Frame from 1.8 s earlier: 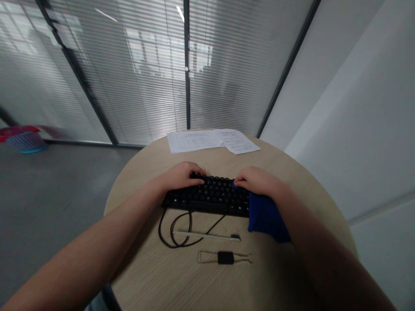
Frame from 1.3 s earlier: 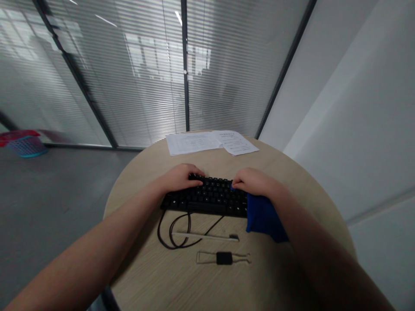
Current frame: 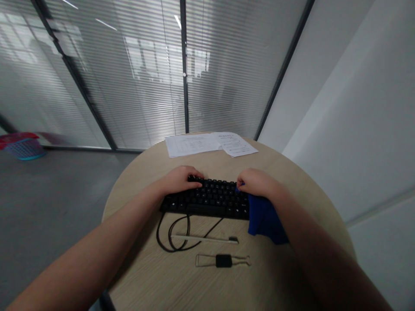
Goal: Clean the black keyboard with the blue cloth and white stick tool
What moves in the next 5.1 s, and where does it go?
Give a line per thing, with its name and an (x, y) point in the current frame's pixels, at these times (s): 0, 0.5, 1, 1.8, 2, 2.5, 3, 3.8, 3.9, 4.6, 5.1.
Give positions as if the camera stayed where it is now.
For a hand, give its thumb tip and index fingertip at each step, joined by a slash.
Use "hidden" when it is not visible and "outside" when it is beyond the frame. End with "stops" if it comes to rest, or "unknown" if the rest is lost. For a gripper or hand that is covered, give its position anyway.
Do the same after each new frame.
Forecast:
blue cloth: (266, 219) (275, 216) (269, 217) (275, 215) (297, 216) (289, 227) (287, 227) (289, 226) stops
left hand: (201, 185)/(204, 180) (201, 185)/(204, 180) (201, 185)/(204, 179) (201, 185)/(204, 179) (200, 184)/(204, 179) (198, 177)/(200, 177) stops
right hand: (242, 188)/(239, 190) (254, 186)/(252, 187) (250, 190)/(248, 191) (260, 186)/(257, 188) (289, 184)/(287, 188) (259, 188)/(256, 188) (258, 193)/(256, 191) (268, 184)/(264, 185) (273, 181)/(269, 182) (265, 188)/(260, 188) (272, 185)/(268, 187)

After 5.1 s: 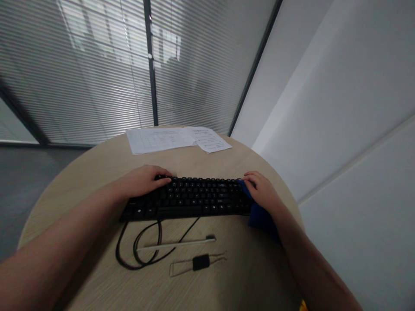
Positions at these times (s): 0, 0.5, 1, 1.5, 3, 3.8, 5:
blue cloth: (260, 215) (262, 217) (261, 215) (275, 205) (265, 218) stops
right hand: (245, 181)/(241, 182) (242, 185)/(239, 187) (250, 181)/(247, 184) (315, 173)/(310, 174) (249, 186)/(246, 188) (247, 183)/(244, 186) (251, 184)/(249, 186)

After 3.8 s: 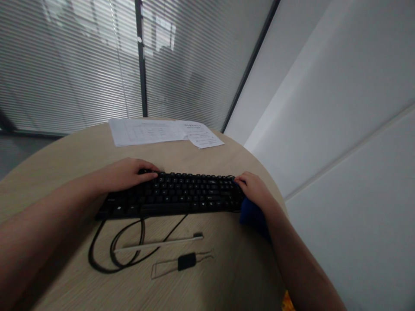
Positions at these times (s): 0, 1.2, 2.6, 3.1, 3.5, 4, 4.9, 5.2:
blue cloth: (253, 216) (254, 214) (255, 212) (254, 212) (254, 212) (256, 213) (259, 208) (228, 194)
left hand: (158, 175)/(161, 174) (157, 175)/(160, 174) (157, 174)/(159, 173) (157, 175)/(160, 173) (158, 174)/(160, 173) (159, 176)/(162, 175) (206, 200)/(213, 190) (191, 175)/(189, 176)
right hand: (238, 181)/(235, 184) (242, 182)/(239, 184) (250, 179)/(248, 180) (249, 181)/(247, 183) (250, 182)/(247, 183) (250, 185)/(248, 186) (213, 191)/(214, 190) (213, 204)/(211, 178)

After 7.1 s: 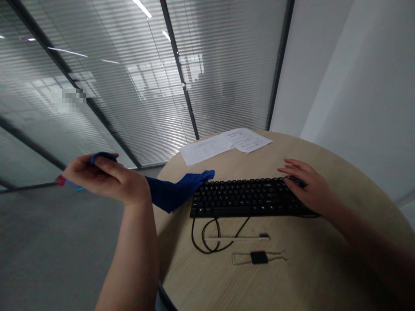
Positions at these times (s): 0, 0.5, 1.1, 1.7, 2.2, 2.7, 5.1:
blue cloth: (169, 192) (162, 198) (154, 234) (169, 232) stops
left hand: (98, 146)/(112, 153) (124, 135)/(117, 137) (165, 151)/(157, 153) (198, 192)/(191, 193) (202, 194)/(193, 202) stops
right hand: (286, 179)/(278, 171) (289, 178)/(280, 171) (289, 178)/(281, 175) (286, 180)/(277, 179) (304, 170)/(298, 166) (306, 170)/(301, 167) unknown

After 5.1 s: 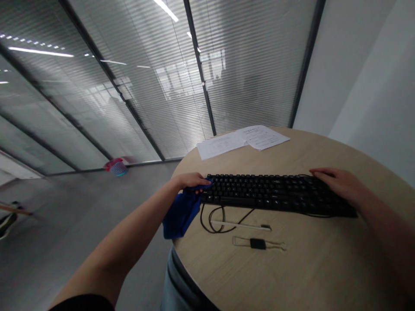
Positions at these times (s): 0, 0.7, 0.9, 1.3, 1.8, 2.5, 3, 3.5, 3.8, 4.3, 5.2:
left hand: (213, 185)/(204, 189) (211, 180)/(203, 184) (215, 182)/(207, 184) (215, 184)/(212, 185) (213, 184)/(209, 174) (213, 185)/(212, 178) (218, 180)/(213, 178) (215, 181)/(214, 172) (217, 182)/(223, 169) (217, 185)/(217, 172) (218, 184)/(216, 178)

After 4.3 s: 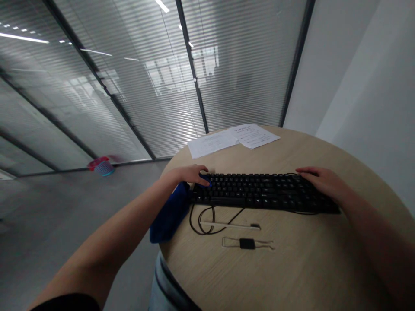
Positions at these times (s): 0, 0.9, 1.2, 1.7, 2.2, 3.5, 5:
left hand: (208, 186)/(208, 172) (209, 185)/(207, 178) (208, 186)/(207, 177) (214, 185)/(208, 176) (214, 186)/(209, 177) (211, 182)/(215, 179) (215, 188)/(220, 176)

